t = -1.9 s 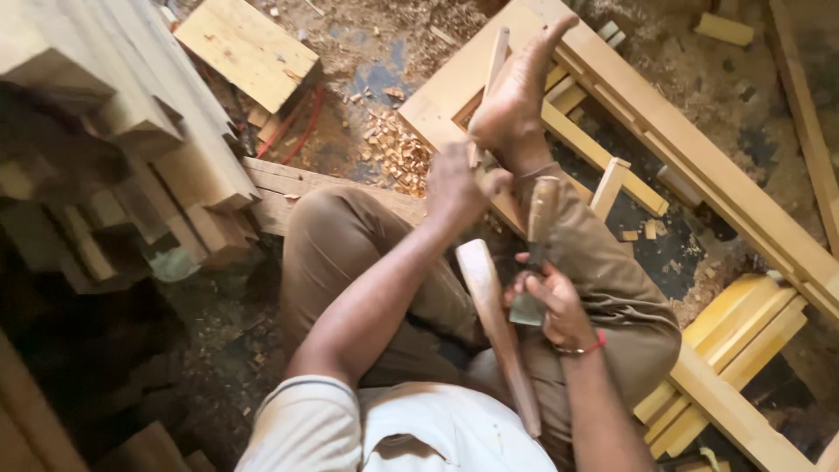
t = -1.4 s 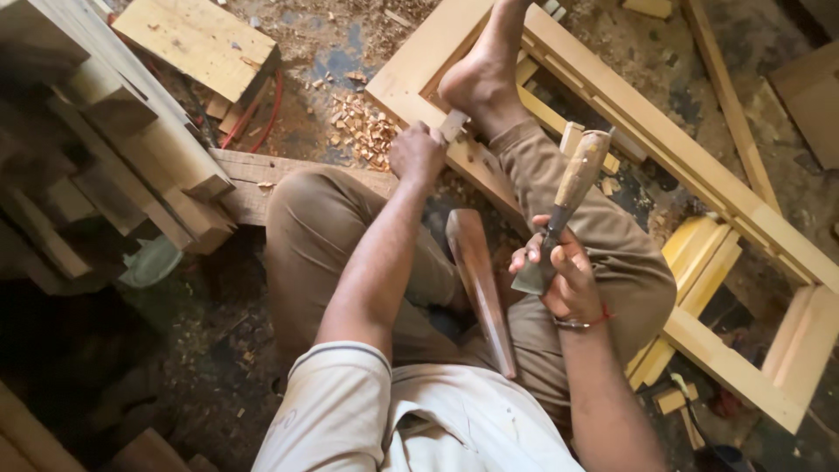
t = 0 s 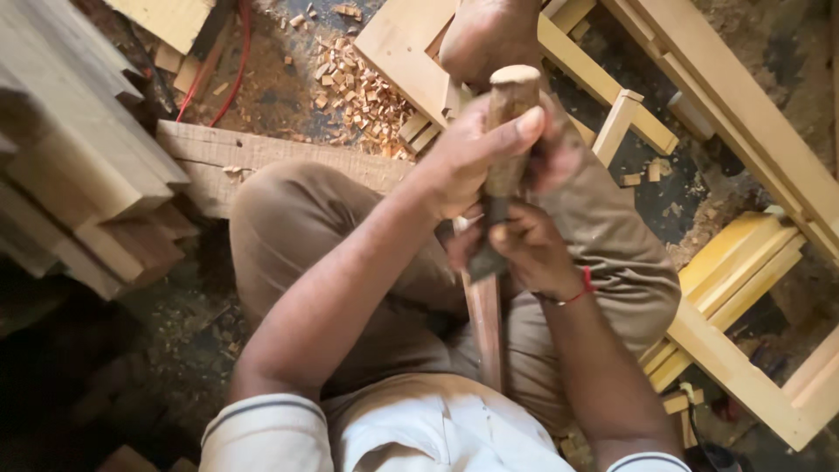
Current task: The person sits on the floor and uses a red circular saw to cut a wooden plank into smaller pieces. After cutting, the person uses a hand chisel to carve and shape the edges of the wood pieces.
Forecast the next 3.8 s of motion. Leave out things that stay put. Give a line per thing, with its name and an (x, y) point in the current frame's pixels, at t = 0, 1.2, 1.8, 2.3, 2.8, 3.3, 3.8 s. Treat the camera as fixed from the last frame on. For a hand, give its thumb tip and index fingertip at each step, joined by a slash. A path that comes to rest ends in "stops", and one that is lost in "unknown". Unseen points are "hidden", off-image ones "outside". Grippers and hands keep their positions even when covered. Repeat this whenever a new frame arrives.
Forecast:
wooden-handled chisel: (501, 177) (449, 61) (452, 95) (450, 98) (447, 101) (456, 96) (466, 90)
tapered wooden mallet: (484, 312) (569, 262) (632, 77) (628, 82) (621, 75) (631, 91) (628, 95)
left hand: (525, 124)/(554, 116) (500, 44)/(483, 63) (496, 97)/(494, 89) (481, 107)/(480, 98) (490, 100)/(490, 97) (496, 102)/(498, 98) (505, 98)/(500, 81)
right hand: (498, 228)/(481, 205) (545, 305)/(555, 238) (647, 129)/(645, 53) (645, 132)/(643, 64) (661, 143)/(673, 55) (655, 155)/(667, 83) (622, 169)/(722, 81)

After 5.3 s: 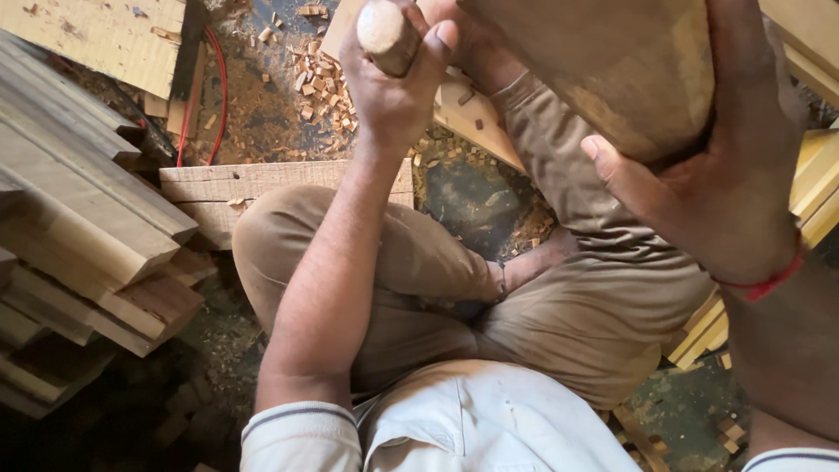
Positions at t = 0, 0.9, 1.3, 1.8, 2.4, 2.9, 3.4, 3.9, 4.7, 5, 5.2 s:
wooden-handled chisel: (391, 46) hidden hidden hidden hidden hidden hidden hidden (388, 43) (424, 57) (454, 75)
tapered wooden mallet: (623, 72) (552, 64) (550, 58) (546, 46) (565, 59) (545, 50) (574, 58) (577, 59) (566, 233) (521, 284) (520, 285)
left hand: (446, 29)/(424, 41) (451, 72)/(451, 62) (448, 81)/(450, 79) (464, 81)/(461, 73) (451, 85)/(454, 77) (443, 92)/(442, 76) (407, 88)/(434, 62) (401, 83)/(421, 72) (424, 24)/(407, 53) (466, 38)/(443, 22) (494, 60)/(465, 33)
right hand: (606, 147)/(718, 21) (586, 116)/(571, 17) (601, 106)/(569, 20) (627, 102)/(597, 18) (584, 95)/(559, 26) (611, 108)/(611, 13) (583, 86)/(552, 29) (583, 91)/(553, 32) (548, 268)/(574, 173) (506, 296)/(516, 230) (507, 249)/(503, 189)

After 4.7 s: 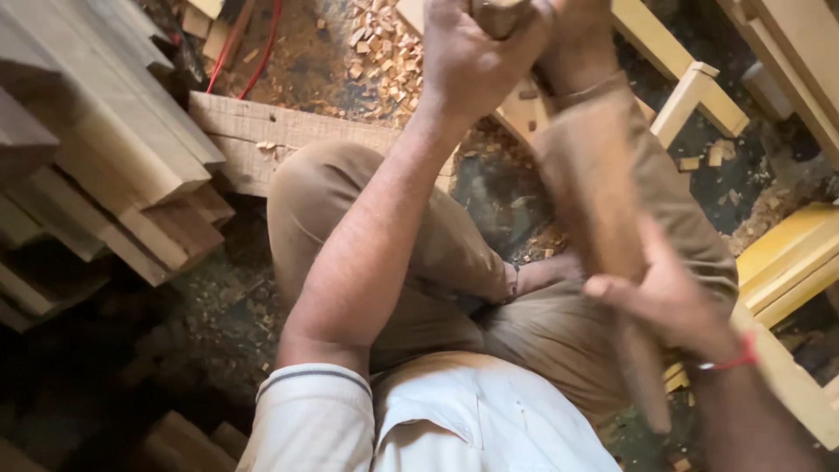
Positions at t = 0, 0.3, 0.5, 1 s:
wooden-handled chisel: (498, 18) (536, 40) (558, 66) (524, 65)
tapered wooden mallet: (606, 249) (536, 292) stops
left hand: (541, 9)/(514, 33) (587, 32)/(568, 10) (603, 62)/(584, 27) (571, 68)/(564, 44)
right hand: (586, 279)/(621, 195) (522, 300)/(540, 239) (548, 252)/(556, 194) (529, 30)/(529, 39)

